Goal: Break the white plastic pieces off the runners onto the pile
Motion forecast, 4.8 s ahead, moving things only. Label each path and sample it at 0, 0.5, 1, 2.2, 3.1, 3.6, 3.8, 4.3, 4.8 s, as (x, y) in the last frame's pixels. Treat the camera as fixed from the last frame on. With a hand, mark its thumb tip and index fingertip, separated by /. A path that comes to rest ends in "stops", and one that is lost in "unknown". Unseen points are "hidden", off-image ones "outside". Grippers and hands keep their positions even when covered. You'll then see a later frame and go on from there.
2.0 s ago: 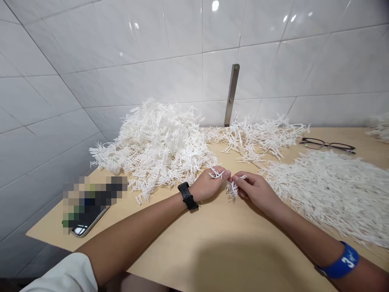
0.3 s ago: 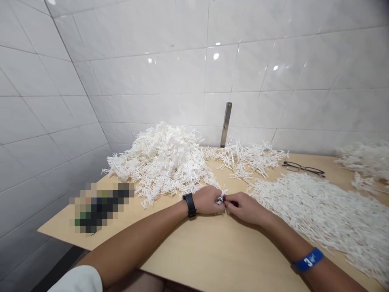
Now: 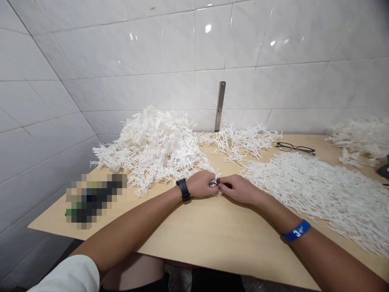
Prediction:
white branched plastic runner: (216, 182) (216, 180) (216, 179) (217, 179) (217, 183) (217, 181) (217, 183) (216, 179) (212, 174)
left hand: (220, 188)/(216, 190) (218, 185)/(218, 187) (219, 184)/(218, 186) (220, 184)/(221, 185) (219, 182)/(222, 183) (217, 181)/(220, 187) (217, 183)/(221, 191) (228, 187)/(221, 191) (221, 175)/(218, 180)
right hand: (223, 185)/(225, 193) (223, 183)/(222, 190) (223, 183)/(223, 190) (223, 183)/(226, 190) (222, 181)/(227, 188) (223, 185)/(233, 188) (226, 188)/(233, 190) (223, 187)/(232, 193) (225, 176)/(228, 185)

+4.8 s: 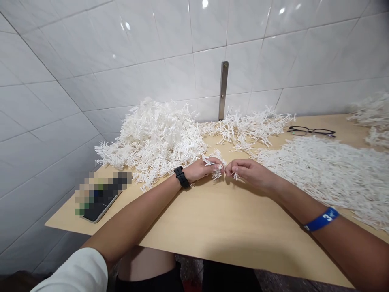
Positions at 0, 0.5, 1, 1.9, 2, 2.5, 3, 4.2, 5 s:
left hand: (227, 168)/(224, 172) (222, 156)/(222, 160) (227, 165)/(227, 167) (233, 171)/(229, 175) (232, 171)/(227, 176) (230, 174)/(221, 178) (229, 172)/(222, 177) unknown
right hand: (232, 168)/(235, 177) (249, 158)/(249, 160) (235, 161)/(238, 167) (227, 169)/(239, 179) (227, 170)/(238, 180) (228, 172)/(233, 183) (232, 171)/(234, 184) (245, 164)/(239, 166) (240, 165)/(238, 169)

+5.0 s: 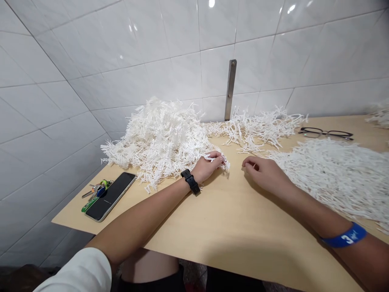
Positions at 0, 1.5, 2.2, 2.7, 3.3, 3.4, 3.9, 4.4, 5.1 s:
white branched plastic runner: (220, 161) (227, 172) (220, 161) (220, 166) (221, 171) (219, 170) (221, 169) (221, 166) (225, 168)
left hand: (227, 157)/(225, 164) (233, 174)/(228, 177) (228, 158)/(223, 165) (236, 167)/(232, 167) (243, 180)/(236, 182) (242, 177)/(233, 184) (242, 178)/(229, 189) (224, 153)/(226, 166) (233, 159)/(244, 161)
right hand: (248, 167)/(245, 172) (238, 175)/(240, 188) (259, 164)/(252, 168) (231, 173)/(240, 176) (235, 170)/(243, 184) (235, 170)/(243, 183) (238, 172)/(252, 184) (255, 163)/(254, 167) (232, 173)/(236, 167)

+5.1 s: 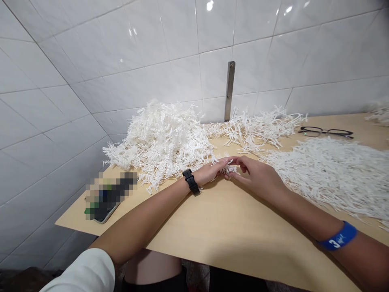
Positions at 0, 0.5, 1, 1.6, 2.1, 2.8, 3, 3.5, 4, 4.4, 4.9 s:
white branched plastic runner: (227, 168) (227, 166) (228, 170) (225, 166) (226, 169) (232, 170) (228, 173) (227, 170) (211, 174) (208, 177) (198, 183)
left hand: (234, 159)/(245, 161) (231, 158)/(241, 169) (236, 162)/(237, 177) (230, 156)/(233, 168) (239, 168)/(234, 181) (240, 165)/(232, 179) (240, 168)/(229, 182) (235, 161)/(230, 177) (239, 179)/(239, 182) (235, 176)/(236, 184) (225, 175)/(225, 183)
right hand: (234, 173)/(237, 167) (238, 168)/(244, 179) (245, 161)/(249, 175) (253, 172)/(245, 176) (236, 178)/(249, 185) (242, 165)/(252, 177) (267, 148)/(263, 160) (244, 168)/(238, 170) (235, 173)/(234, 165) (253, 194)/(239, 179) (247, 190)/(241, 176)

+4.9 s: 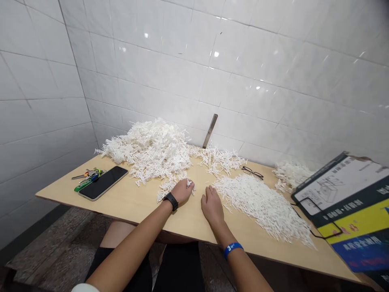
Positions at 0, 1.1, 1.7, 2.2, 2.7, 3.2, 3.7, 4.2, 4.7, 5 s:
white branched plastic runner: (177, 185) (177, 204) (178, 203) (175, 204) (178, 205) (182, 206) (175, 202) (173, 204) (172, 204) (166, 200)
left hand: (197, 183)/(195, 189) (193, 201)/(194, 208) (193, 204)/(187, 214) (193, 202)/(191, 207) (195, 208)/(189, 216) (196, 209)/(189, 219) (192, 199)/(189, 206) (192, 202)/(192, 207) (192, 201)/(195, 211) (184, 193)/(187, 203)
right hand: (207, 196)/(206, 188) (195, 203)/(196, 214) (217, 200)/(214, 210) (195, 208)/(195, 210) (194, 214)/(195, 228) (194, 217)/(193, 230) (217, 203)/(215, 201) (189, 212)/(190, 224) (190, 212)/(191, 228) unknown

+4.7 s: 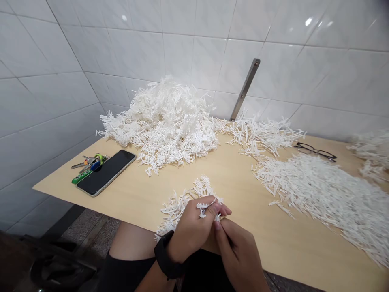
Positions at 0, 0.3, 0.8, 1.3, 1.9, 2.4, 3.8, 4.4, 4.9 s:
white branched plastic runner: (193, 204) (184, 198) (187, 202) (189, 203) (188, 202) (195, 206) (219, 203) (227, 191) (226, 191)
left hand: (224, 203)/(230, 218) (210, 188)/(216, 202) (217, 195)/(223, 195) (218, 198)/(224, 197) (217, 196)/(223, 198) (229, 211)/(236, 206) (197, 197)/(200, 191) (206, 207)/(209, 196) (216, 211)/(214, 217)

